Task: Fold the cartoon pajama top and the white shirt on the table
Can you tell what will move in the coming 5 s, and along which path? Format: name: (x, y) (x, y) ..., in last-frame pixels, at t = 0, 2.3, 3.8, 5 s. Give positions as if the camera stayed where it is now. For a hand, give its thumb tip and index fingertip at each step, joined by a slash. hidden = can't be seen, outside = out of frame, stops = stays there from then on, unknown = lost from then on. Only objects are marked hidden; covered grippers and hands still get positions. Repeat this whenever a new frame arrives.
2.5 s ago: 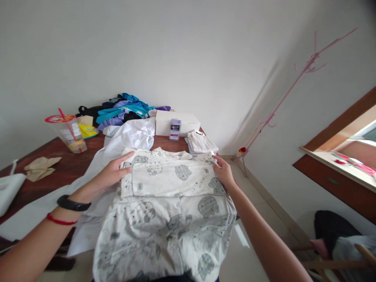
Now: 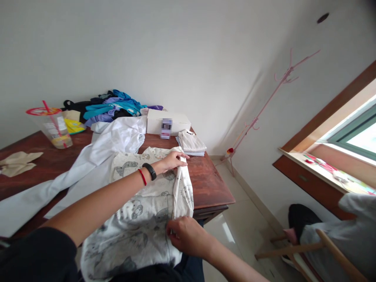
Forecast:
cream cartoon-print pajama top: (147, 208) (147, 196) (149, 187) (158, 188)
left hand: (187, 165)/(189, 159) (186, 172)/(187, 162) (164, 185)/(169, 165) (159, 143)/(156, 141)
right hand: (174, 239)/(168, 237) (169, 242)/(156, 234) (172, 146)/(171, 145) (151, 170)/(151, 167)

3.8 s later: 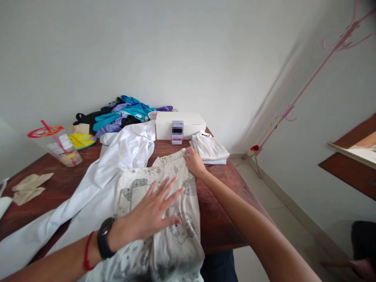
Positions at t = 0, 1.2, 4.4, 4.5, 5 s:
cream cartoon-print pajama top: (160, 215) (171, 218) (191, 224) (194, 225) (194, 217)
left hand: (178, 216)/(183, 186) (169, 155)/(166, 151) outside outside outside
right hand: (186, 155)/(185, 153) (161, 194)/(161, 188) unknown

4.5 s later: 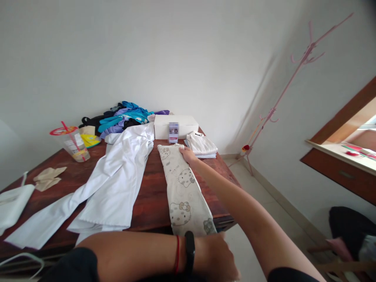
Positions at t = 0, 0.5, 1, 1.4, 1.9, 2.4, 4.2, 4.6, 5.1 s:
cream cartoon-print pajama top: (187, 202) (187, 198) (188, 199) (187, 196) (169, 196) (168, 197) (153, 188) (153, 185) (158, 183)
left hand: (230, 277)/(226, 273) (228, 261)/(221, 261) (171, 149)/(166, 147) (174, 147)/(170, 148) (144, 147)/(141, 140) (173, 169)/(169, 168) unknown
right hand: (179, 147)/(176, 150) (186, 153)/(184, 155) (184, 156)/(187, 155) (184, 168)/(188, 165) (173, 177)/(176, 179) (176, 191)/(179, 188) (221, 165)/(221, 167) (223, 169)/(227, 160) (222, 155)/(220, 153)

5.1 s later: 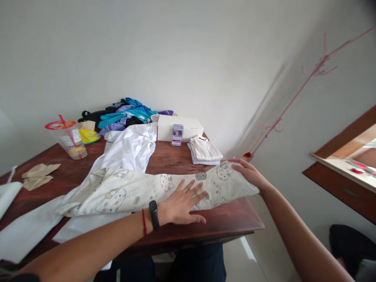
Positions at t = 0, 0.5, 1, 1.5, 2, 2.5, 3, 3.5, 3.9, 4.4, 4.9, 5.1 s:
cream cartoon-print pajama top: (160, 191) (144, 193) (143, 193) (145, 191) (146, 193) (165, 194) (184, 196) (177, 201) (179, 201) (180, 210) (179, 216) (179, 217)
left hand: (206, 224)/(208, 193) (214, 230)/(206, 202) (211, 250)/(206, 224) (200, 186)/(201, 177) (184, 194)/(183, 180) (199, 201)/(199, 184) (211, 211)/(210, 195) (205, 243)/(205, 223) (194, 232)/(197, 217) (168, 216)/(159, 198) (163, 197)/(161, 184) (164, 194)/(163, 186)
right hand: (231, 166)/(227, 163) (181, 176)/(179, 178) (174, 183)/(173, 181) (183, 202)/(182, 183) (206, 188)/(207, 183) (219, 188)/(220, 175) (209, 179)/(203, 164) (174, 182)/(169, 178) (178, 180)/(178, 179) (179, 183)/(180, 187) (188, 189)/(191, 184) (191, 186)/(195, 187)

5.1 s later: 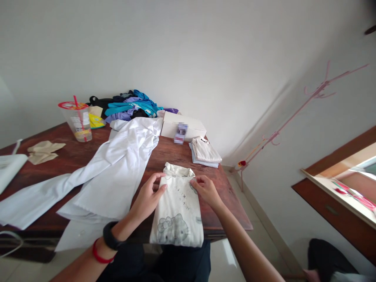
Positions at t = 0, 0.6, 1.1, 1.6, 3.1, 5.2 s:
cream cartoon-print pajama top: (178, 207) (181, 199) (182, 197) (180, 201) (177, 216) (207, 145)
left hand: (167, 184)/(166, 177) (174, 182)/(167, 170) (175, 180)/(175, 166) (194, 196)/(195, 176) (181, 216)/(186, 193) (177, 177)/(178, 183)
right hand: (191, 181)/(194, 182) (198, 170)/(199, 175) (190, 177)/(193, 168) (170, 198)/(167, 176) (191, 199)/(185, 199) (216, 141)/(217, 141)

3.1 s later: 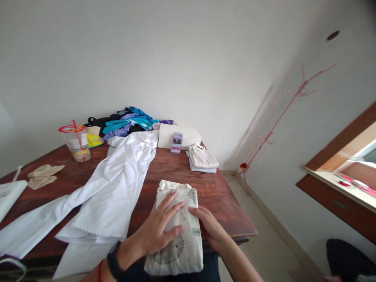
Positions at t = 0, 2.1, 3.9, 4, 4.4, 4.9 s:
cream cartoon-print pajama top: (176, 227) (205, 155) stops
left hand: (181, 227)/(185, 203) (175, 188)/(177, 194) unknown
right hand: (189, 209)/(183, 209) (211, 148)/(212, 147) (174, 181)/(170, 182) stops

